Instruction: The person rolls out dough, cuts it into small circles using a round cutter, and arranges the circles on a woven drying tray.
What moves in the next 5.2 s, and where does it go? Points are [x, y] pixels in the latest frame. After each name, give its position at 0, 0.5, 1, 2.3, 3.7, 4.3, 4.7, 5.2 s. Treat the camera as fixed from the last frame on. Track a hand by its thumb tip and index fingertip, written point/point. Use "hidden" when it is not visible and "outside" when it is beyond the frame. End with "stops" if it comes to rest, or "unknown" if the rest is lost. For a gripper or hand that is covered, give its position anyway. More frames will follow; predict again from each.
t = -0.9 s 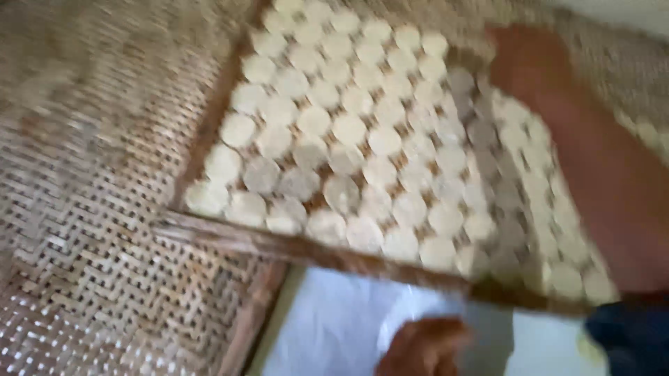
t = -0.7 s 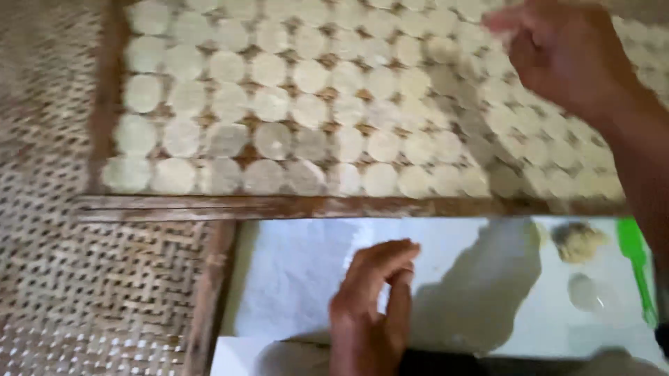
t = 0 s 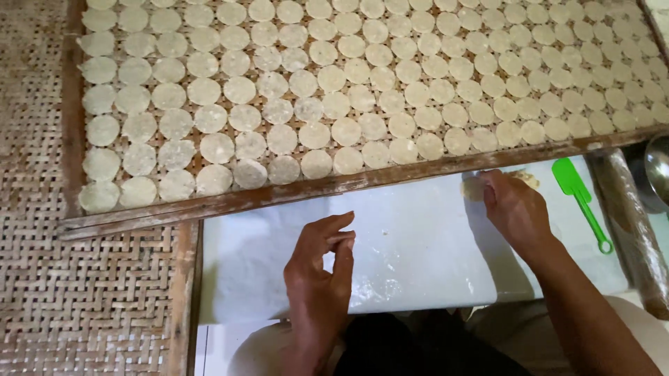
flat dough circle: [474, 188] [471, 190] [418, 226] outside hidden outside stops
lump of dough scraps: [525, 181] [525, 181] [525, 181] [525, 181] [525, 181] [433, 161] [430, 179] [426, 214]
left hand: [352, 246]/[351, 219] [376, 242]/[376, 218] [398, 231]/[387, 211] [338, 225]/[326, 204] [323, 220]/[315, 200] [347, 222]/[349, 203] [326, 210]/[314, 186] [334, 230]/[320, 200]
right hand: [489, 189]/[487, 181] [483, 192]/[479, 180] [441, 243]/[433, 229] outside [357, 11]/outside [464, 154]/[460, 156] [444, 200]/[451, 172] [386, 266]/[371, 262]

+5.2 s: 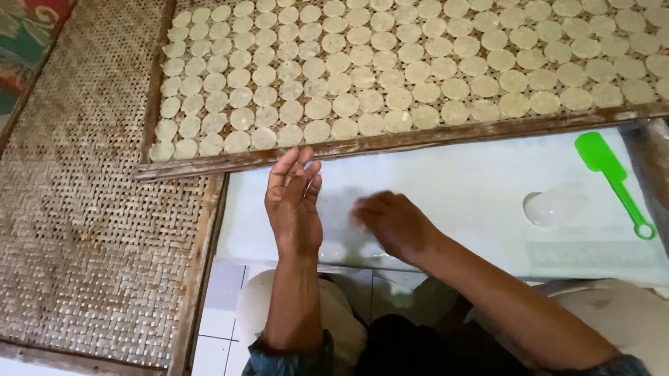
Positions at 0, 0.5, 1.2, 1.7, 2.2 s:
lump of dough scraps: [430, 186] [409, 226] [434, 198] [447, 206] [458, 213]
left hand: [300, 173]/[295, 152] [387, 182]/[410, 174] [405, 178]/[433, 175] [409, 192]/[428, 188] [451, 208]/[456, 186]
right hand: [370, 224]/[358, 219] [425, 250]/[410, 199] [424, 160]/[420, 133] [429, 188]/[433, 155] [500, 172]/[488, 126]

